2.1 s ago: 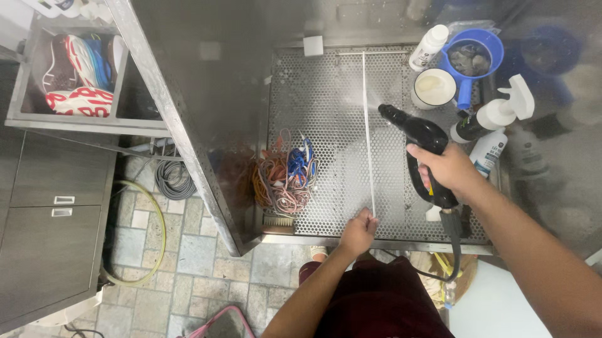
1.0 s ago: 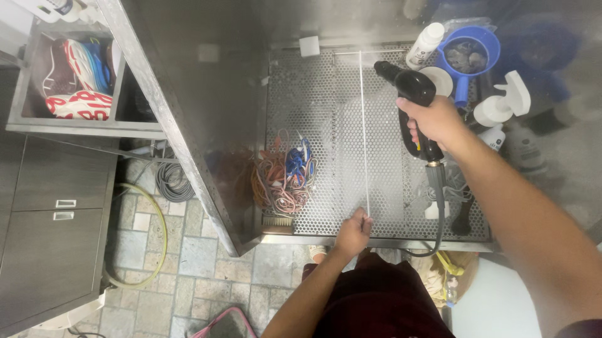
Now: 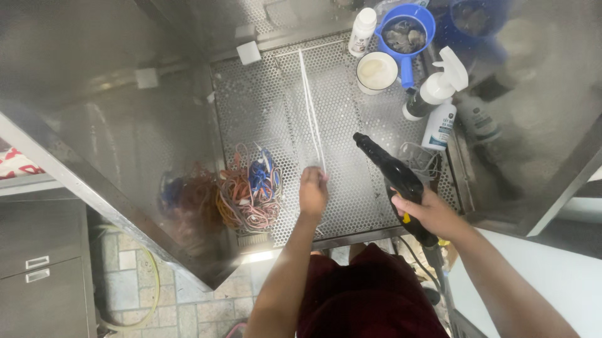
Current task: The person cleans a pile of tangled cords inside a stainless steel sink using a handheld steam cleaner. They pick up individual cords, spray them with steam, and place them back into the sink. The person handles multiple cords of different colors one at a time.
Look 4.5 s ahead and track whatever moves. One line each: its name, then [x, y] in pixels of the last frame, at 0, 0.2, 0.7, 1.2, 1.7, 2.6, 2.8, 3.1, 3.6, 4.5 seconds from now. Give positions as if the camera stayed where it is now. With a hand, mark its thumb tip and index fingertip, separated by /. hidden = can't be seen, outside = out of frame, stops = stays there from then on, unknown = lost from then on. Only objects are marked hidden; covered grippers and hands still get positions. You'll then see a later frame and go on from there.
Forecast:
black spray gun with yellow trigger: [401, 178] [397, 175] [377, 149] [343, 99] [334, 90] [394, 126] [417, 154] [429, 174] [443, 168] [520, 181]
white shoelace: [311, 113] [311, 116] [310, 122] [312, 124] [312, 124] [313, 126] [317, 123] [308, 101] [321, 116] [438, 155]
left hand: [324, 176]/[321, 173] [326, 193]/[327, 187] [317, 200]/[324, 195] [320, 203]/[327, 197] [319, 205]/[328, 198] [343, 219]/[344, 215] [362, 209]/[360, 206] [331, 160]/[322, 149] [371, 213]/[371, 208] [435, 160]/[435, 158]
right hand: [394, 201]/[394, 196] [389, 196]/[388, 195] [369, 168]/[377, 180] [337, 119]/[346, 132] [327, 111]/[334, 116] [384, 146]/[383, 147] [405, 174]/[404, 168] [417, 197]/[417, 197] [430, 189]/[427, 184] [492, 213]/[489, 203]

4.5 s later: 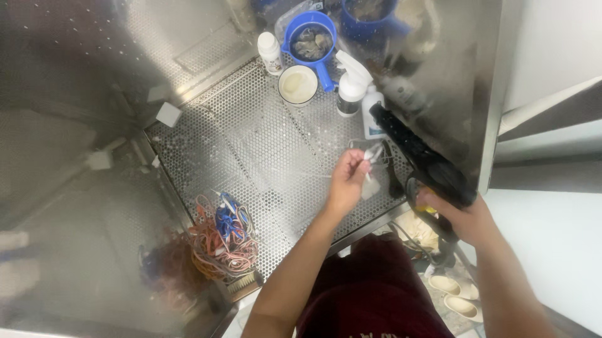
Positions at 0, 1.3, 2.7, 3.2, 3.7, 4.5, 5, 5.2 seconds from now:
black spray gun with yellow trigger: [435, 169] [369, 134] [370, 122] stops
white shoelace: hidden hidden [270, 141] [218, 95] [224, 116] [259, 134] [259, 150] [256, 153]
left hand: [370, 163]/[369, 161] [224, 221]/[222, 223] [208, 237]/[214, 239] [127, 169]/[134, 166] [185, 136]/[184, 128] [257, 188]/[256, 188] [256, 223]/[264, 230] [253, 225]/[267, 228]
right hand: [429, 200]/[426, 190] [358, 160]/[378, 129] unknown

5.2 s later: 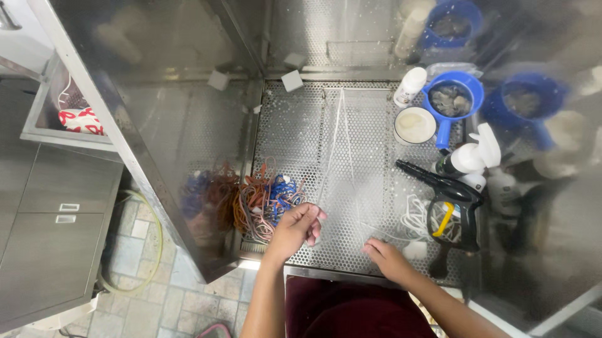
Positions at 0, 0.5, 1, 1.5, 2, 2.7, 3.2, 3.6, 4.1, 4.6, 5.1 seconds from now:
bunch of white shoelaces: [416, 217] [416, 217] [416, 217] [416, 217] [424, 216] [256, 287] [66, 222] [137, 96] hidden hidden hidden
white shoelace: [340, 150] [345, 178] [345, 173] [349, 163] [340, 153] [340, 153] [340, 153] [340, 153] [340, 153] [340, 153] [345, 171]
left hand: [316, 209]/[324, 219] [341, 264]/[348, 276] [344, 277]/[349, 281] [338, 253]/[334, 251] [335, 253]/[314, 225] [266, 296]/[274, 256] [71, 223]/[67, 211] [139, 123]/[116, 108] [109, 187]/[104, 178] [309, 241]/[312, 230] [318, 242]/[314, 234]
right hand: [366, 249]/[366, 252] [362, 267]/[358, 272] [350, 286]/[349, 281] [411, 238]/[408, 208] [424, 223]/[429, 209] [272, 299]/[256, 275] [221, 243]/[212, 232] [255, 235]/[252, 225] [315, 231]/[325, 228] [351, 237]/[355, 236] [345, 256]/[349, 257]

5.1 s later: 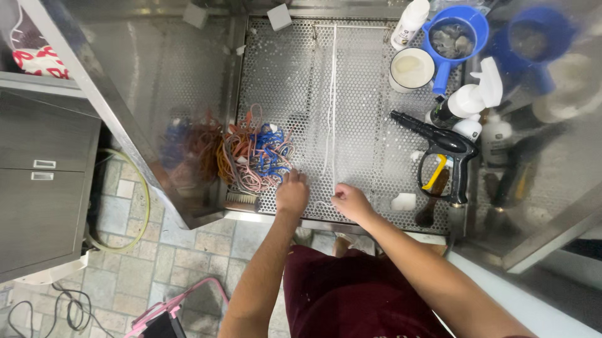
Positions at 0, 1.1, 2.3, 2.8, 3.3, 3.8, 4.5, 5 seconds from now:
black spray gun with yellow trigger: [446, 143] [446, 143] [446, 143] [446, 143] [446, 143] [450, 135] [394, 311] outside
white shoelace: [332, 113] [320, 121] [319, 128] [321, 126] [317, 129] [317, 136] [333, 136] [330, 135]
left hand: [304, 185]/[300, 178] [305, 201]/[307, 198] [308, 231]/[308, 229] [307, 232]/[307, 233] [309, 238]/[307, 239] [301, 247]/[304, 245] [324, 243]/[327, 240] [321, 245]/[323, 243]
right hand: [332, 199]/[336, 200] [332, 233]/[331, 227] [313, 220]/[315, 210] [309, 222]/[312, 221] [311, 225]/[313, 223] [442, 172]/[465, 170] outside outside

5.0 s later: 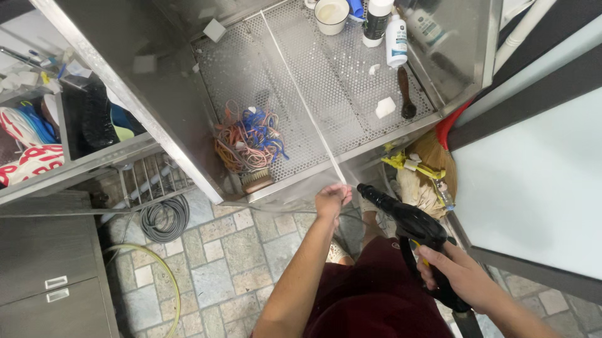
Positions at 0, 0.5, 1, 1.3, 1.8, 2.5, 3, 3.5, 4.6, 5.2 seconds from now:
black spray gun with yellow trigger: [417, 224] [397, 208] [363, 172] [349, 151] [331, 113] [291, 29] [292, 18] [331, 70] [355, 160] [326, 23]
white shoelace: [302, 100] [298, 103] [292, 110] [291, 114] [292, 112] [292, 108] [294, 109] [285, 113] [294, 114] [288, 94]
left hand: [344, 187]/[345, 186] [344, 190]/[345, 187] [338, 200]/[338, 197] [337, 204]/[338, 202] [339, 208]/[340, 205] [339, 210]/[341, 207] [343, 213]/[343, 208] [327, 212]/[328, 209] [338, 208]/[339, 206] [329, 195]/[329, 194]
right hand: [422, 247]/[421, 258] [402, 228]/[401, 234] [371, 189]/[375, 197] [356, 167]/[361, 176] [337, 130]/[343, 138] [295, 47]/[306, 60] [295, 33]/[306, 49] [340, 88]/[341, 101] [368, 186]/[377, 195] [334, 57]/[334, 58]

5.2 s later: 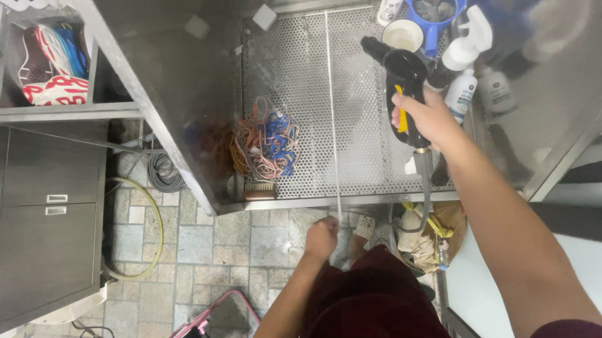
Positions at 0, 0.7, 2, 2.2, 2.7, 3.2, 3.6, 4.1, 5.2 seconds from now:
black spray gun with yellow trigger: [404, 69] [464, 106] [441, 88] stops
white shoelace: [333, 115] [340, 80] [331, 92] [350, 141] [373, 157] [420, 160] stops
pink shoelace: hidden hidden hidden hidden hidden [286, 159] [310, 136] [343, 87] [323, 37]
left hand: [336, 225]/[337, 224] [346, 153]/[344, 152] [368, 176]/[364, 170] [361, 177]/[359, 166] [374, 145]/[377, 135] [311, 153]/[306, 156] [358, 136]/[356, 131] [270, 34]/[259, 32] [306, 89]/[301, 81]
right hand: [397, 100]/[397, 98] [462, 129]/[482, 118] [394, 188]/[392, 203] [487, 123]/[468, 134] [380, 150]/[365, 158] [426, 165]/[431, 149] [342, 157]/[333, 143] [426, 145]/[423, 147] [347, 24]/[347, 14]

